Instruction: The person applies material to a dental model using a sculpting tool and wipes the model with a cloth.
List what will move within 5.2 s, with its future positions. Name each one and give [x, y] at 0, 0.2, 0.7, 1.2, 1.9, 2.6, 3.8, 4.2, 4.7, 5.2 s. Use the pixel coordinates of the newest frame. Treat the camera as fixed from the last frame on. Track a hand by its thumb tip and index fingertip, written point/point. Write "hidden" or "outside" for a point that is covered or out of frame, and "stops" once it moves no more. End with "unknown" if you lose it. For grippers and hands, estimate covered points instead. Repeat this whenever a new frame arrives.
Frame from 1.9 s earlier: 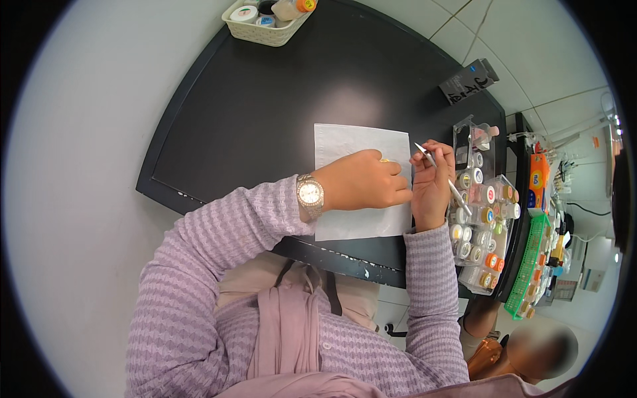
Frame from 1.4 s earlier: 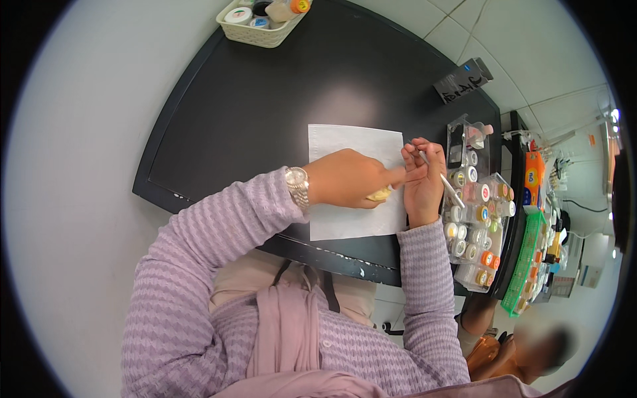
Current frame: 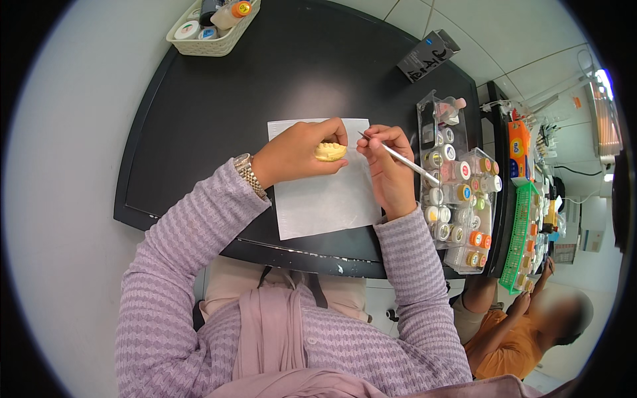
yellow dental model: [330, 151] [332, 153] [332, 157] [332, 160] [331, 168] stops
silver sculpting knife: [400, 158] [401, 162] [403, 143] [398, 155] [401, 169] [398, 183] [397, 188] stops
left hand: [344, 165]/[339, 145] [345, 166]/[339, 147] [343, 166]/[339, 150] [339, 168]/[334, 155] [343, 179]/[337, 162] stops
right hand: [374, 140]/[378, 138] [364, 151]/[373, 142] [361, 152]/[375, 139] [352, 158]/[364, 149] [349, 168]/[364, 158] [346, 171]/[358, 166] [347, 173]/[361, 168] stops

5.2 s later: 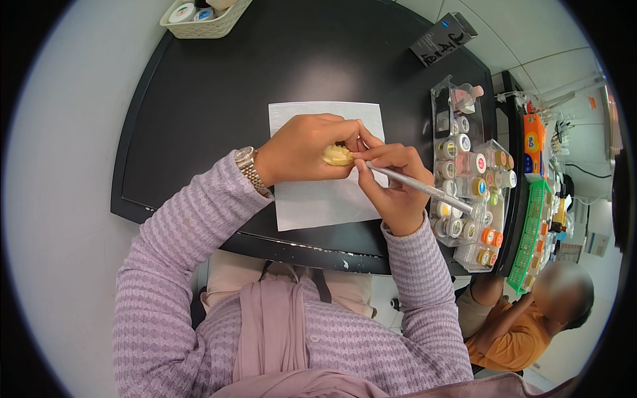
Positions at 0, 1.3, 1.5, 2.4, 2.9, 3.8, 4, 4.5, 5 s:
silver sculpting knife: [412, 183] [414, 181] [411, 184] [412, 188] [400, 196] [394, 204] [394, 206] [396, 210] [399, 209]
right hand: [355, 163]/[372, 160] [357, 165]/[373, 161] [356, 163]/[371, 161] [354, 166]/[373, 164] [352, 161]/[368, 168] [349, 160]/[366, 170] [350, 162]/[366, 173] stops

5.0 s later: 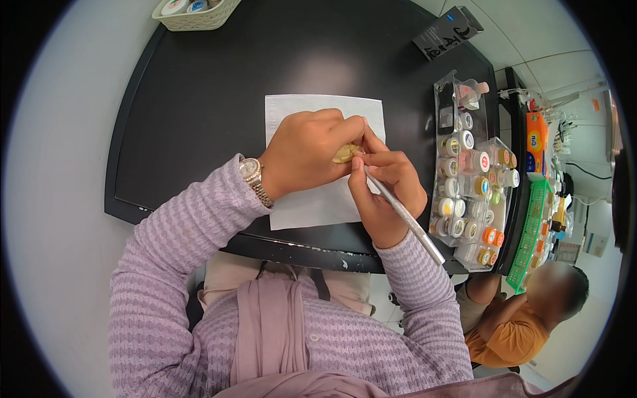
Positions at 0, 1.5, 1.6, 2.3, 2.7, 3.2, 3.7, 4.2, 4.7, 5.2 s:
silver sculpting knife: [401, 210] [396, 214] [398, 214] [395, 213] [401, 208] [400, 211] [401, 211] [400, 212] [410, 199] [410, 194]
left hand: [348, 153]/[348, 139] [347, 155]/[349, 141] [347, 156]/[348, 142] [343, 155]/[344, 143] [348, 155]/[347, 144] [348, 158]/[341, 145] [348, 159]/[339, 146] [347, 158]/[338, 147] [362, 164]/[351, 148] [362, 163]/[350, 147]

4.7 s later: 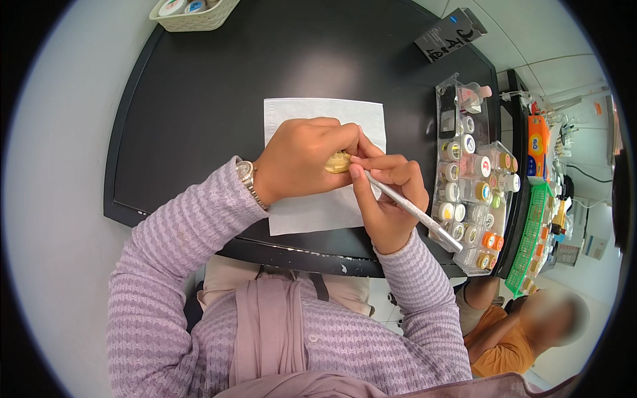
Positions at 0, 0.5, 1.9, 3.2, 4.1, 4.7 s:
yellow dental model: [337, 162] [336, 161] [340, 163] [334, 153] [330, 128] [335, 138]
silver sculpting knife: [409, 206] [409, 201] [411, 163] [385, 168] [418, 169] [415, 177]
left hand: [361, 168]/[350, 153] [361, 168]/[349, 152] [345, 171]/[339, 158] [350, 168]/[346, 104] [338, 144]/[340, 97] [336, 111]/[345, 128]
right hand: [353, 169]/[375, 176] [353, 168]/[374, 172] [360, 161]/[379, 159] [344, 163]/[375, 160] [431, 155]/[401, 140] [375, 164]/[387, 153]

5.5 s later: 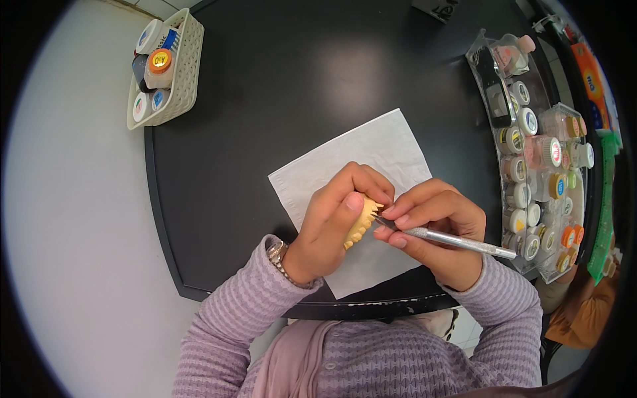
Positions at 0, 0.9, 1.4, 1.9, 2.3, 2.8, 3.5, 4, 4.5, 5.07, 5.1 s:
yellow dental model: [362, 219] [345, 232] [345, 232] [346, 230] [346, 230] [346, 233] stops
silver sculpting knife: [446, 238] [429, 282] [427, 286] [429, 285] [430, 285] [431, 285] [424, 296] [426, 288] stops
left hand: [356, 195]/[382, 202] [302, 236]/[367, 205] [314, 237]/[365, 209] [312, 232]/[363, 207] [326, 229]/[362, 209] [322, 246]/[363, 209] [333, 250]/[361, 210] [332, 249]/[361, 209] [332, 251]/[361, 209] stops
right hand: [393, 242]/[399, 227] [383, 263]/[382, 267] [381, 267]/[376, 269] [382, 262]/[376, 261] unknown

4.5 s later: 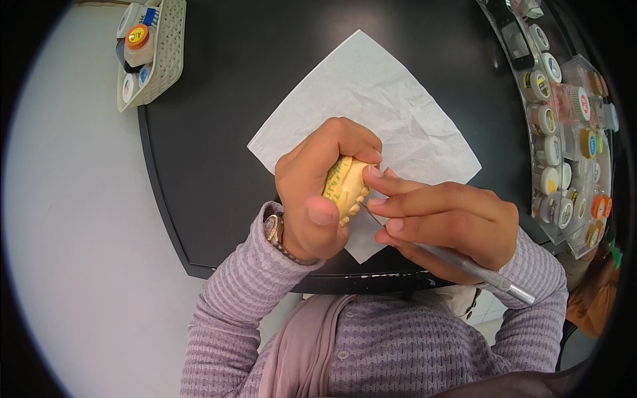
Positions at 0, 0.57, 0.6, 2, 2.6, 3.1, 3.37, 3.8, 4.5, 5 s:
yellow dental model: [346, 187] [346, 189] [347, 188] [353, 201] [352, 206] [355, 208] [353, 210] [351, 209] [351, 210] [349, 203]
silver sculpting knife: [451, 259] [450, 260] [450, 260] [455, 265] [458, 266] [455, 272] [460, 266] [459, 269] [458, 265] [453, 265]
left hand: [319, 206]/[367, 160] [324, 210]/[369, 159] [324, 210]/[369, 159] [343, 334]/[374, 165] [325, 341]/[375, 168] [325, 339]/[375, 165] [321, 343]/[377, 169] [313, 339]/[375, 168] [313, 340]/[375, 169] [297, 326]/[369, 167]
right hand: [391, 236]/[390, 230] [394, 235]/[392, 232] [394, 235]/[392, 232] [390, 255]/[393, 234] [394, 261]/[403, 238] [389, 258]/[402, 236] [393, 263]/[405, 236] [394, 262]/[405, 234] [389, 265]/[406, 240] [390, 249]/[407, 235]

